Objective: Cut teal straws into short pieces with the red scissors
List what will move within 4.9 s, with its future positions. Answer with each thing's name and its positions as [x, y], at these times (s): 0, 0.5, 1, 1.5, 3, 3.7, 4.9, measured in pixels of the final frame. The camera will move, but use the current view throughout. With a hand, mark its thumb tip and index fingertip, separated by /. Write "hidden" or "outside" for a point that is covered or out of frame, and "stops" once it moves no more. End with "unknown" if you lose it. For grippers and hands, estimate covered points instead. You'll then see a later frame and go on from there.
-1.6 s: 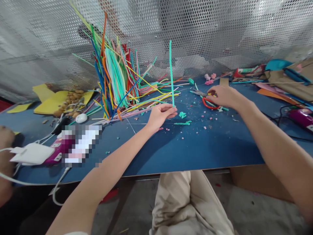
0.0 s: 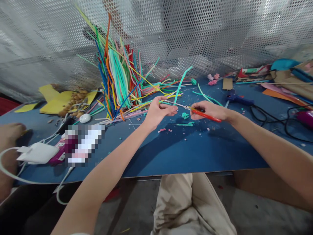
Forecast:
scissors with red and yellow handles: [195, 111] [194, 112] [194, 113] [193, 114] [214, 100] stops
long teal pipe cleaner: [180, 84] [185, 78] [184, 78] [185, 89] [183, 95] [183, 95] [153, 75]
short teal pipe cleaner piece: hidden hidden hidden hidden [180, 112] hidden [183, 104]
left hand: [178, 108]/[169, 98] [178, 110]/[174, 96] [178, 111]/[174, 98] [177, 110]/[172, 97] [183, 115]/[177, 107] [178, 106]/[177, 108] [172, 100]/[170, 101]
right hand: [190, 119]/[194, 117] [190, 121]/[196, 117] [190, 122]/[195, 118] [192, 120]/[196, 118] [181, 112]/[180, 113] [188, 111]/[187, 113] [186, 107]/[185, 106]

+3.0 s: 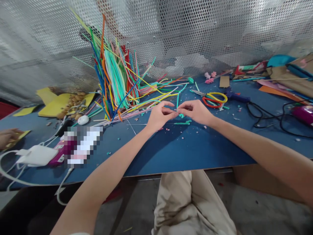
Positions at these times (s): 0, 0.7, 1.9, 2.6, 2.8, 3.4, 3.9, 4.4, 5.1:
long teal pipe cleaner: [179, 95] [179, 95] [148, 74] [140, 96] [139, 93] [144, 79] [166, 86] [196, 69] [188, 69]
short teal pipe cleaner piece: [177, 111] hidden [180, 103] [177, 107] [176, 107] [174, 107] hidden hidden hidden
left hand: [179, 114]/[173, 107] [175, 106]/[174, 107] [168, 99]/[166, 100] [174, 104]/[173, 104] [173, 104]/[173, 104] [176, 107]/[178, 109] [184, 115]/[183, 119] [180, 112]/[180, 115] [180, 112]/[182, 112]
right hand: [178, 111]/[177, 112] [185, 109]/[184, 112] [182, 106]/[181, 105] [178, 109]/[179, 110] [178, 110]/[179, 111] [179, 111]/[178, 104] [179, 111]/[179, 112] [182, 105]/[183, 108] [178, 110]/[179, 110]

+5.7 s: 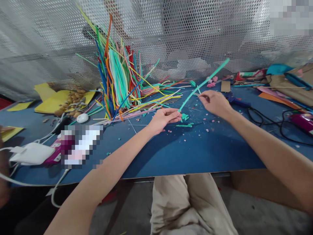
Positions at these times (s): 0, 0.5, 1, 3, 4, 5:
scissors with red and yellow handles: [209, 100] [208, 99] [201, 97] [187, 118] [204, 103] [213, 104]
long teal pipe cleaner: [203, 84] [187, 65] [165, 68] [202, 68] [174, 97] [174, 97]
left hand: [180, 113]/[179, 112] [177, 109]/[177, 109] [165, 99]/[165, 101] [171, 107]/[172, 109] [172, 107]/[171, 109] [188, 124]/[187, 123]
right hand: [200, 100]/[199, 99] [209, 100]/[214, 92] [197, 105]/[200, 102] [182, 130]/[186, 122] [204, 107]/[211, 107] [193, 123]/[191, 123]

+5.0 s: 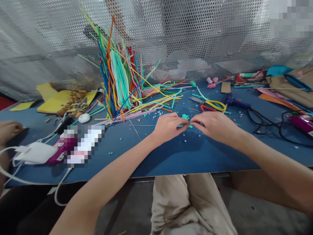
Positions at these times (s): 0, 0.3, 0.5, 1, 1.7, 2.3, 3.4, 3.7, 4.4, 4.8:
long teal pipe cleaner: [175, 97] [175, 97] [175, 97] [175, 97] [176, 95] [175, 84] [200, 74] [209, 83] [198, 93] [198, 94]
short teal pipe cleaner piece: hidden hidden hidden hidden hidden [186, 103] [182, 110] [182, 111] [183, 109] [184, 107]
left hand: [189, 124]/[188, 124] [179, 116]/[177, 117] [174, 111]/[172, 114] [150, 89]/[143, 76] [175, 107]/[172, 106] [170, 99]/[170, 101] [183, 111]/[181, 110] [182, 113]/[181, 111] [183, 114]/[180, 113] [184, 116]/[183, 107]
right hand: [193, 124]/[192, 124] [186, 114]/[187, 114] [187, 114]/[187, 115] [190, 116]/[191, 116] [188, 112]/[189, 112] [185, 105]/[187, 106] [183, 112]/[182, 113] [183, 114]/[182, 116] [183, 111]/[184, 114] [184, 111]/[187, 116]

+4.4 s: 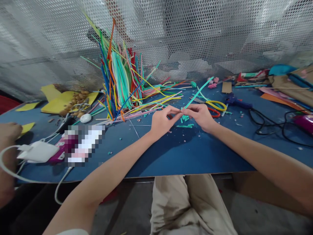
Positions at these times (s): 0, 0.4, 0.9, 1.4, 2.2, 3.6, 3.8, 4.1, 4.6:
long teal pipe cleaner: [198, 93] [197, 94] [198, 94] [199, 94] [201, 91] [206, 96] stops
left hand: [183, 114]/[179, 113] [183, 116]/[182, 107] [183, 118]/[186, 109] [182, 119]/[184, 111] [183, 119]/[184, 106] [183, 114]/[182, 117] stops

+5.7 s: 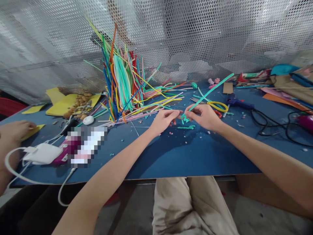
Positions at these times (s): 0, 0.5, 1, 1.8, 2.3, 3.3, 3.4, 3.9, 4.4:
scissors with red and yellow handles: [215, 106] [215, 106] [207, 106] [191, 112] [190, 117] [223, 86] [225, 86] [219, 89] [203, 98]
long teal pipe cleaner: [208, 93] [200, 97] [179, 79] [175, 83] [187, 87] [167, 110] [167, 110] [168, 109] [172, 95]
left hand: [181, 113]/[184, 115] [185, 119]/[185, 122] [175, 106]/[175, 107] [171, 104]/[173, 105] [177, 111]/[177, 113] [182, 118]/[183, 118] [180, 116]/[184, 114] [166, 114]/[164, 113] [165, 105]/[167, 102]
right hand: [185, 115]/[185, 116] [186, 117]/[189, 114] [209, 111]/[209, 101] [190, 120]/[192, 115] [189, 127]/[192, 119] [209, 89]/[218, 95] [212, 87]/[221, 93] [207, 93]/[217, 95] [197, 105]/[208, 101]

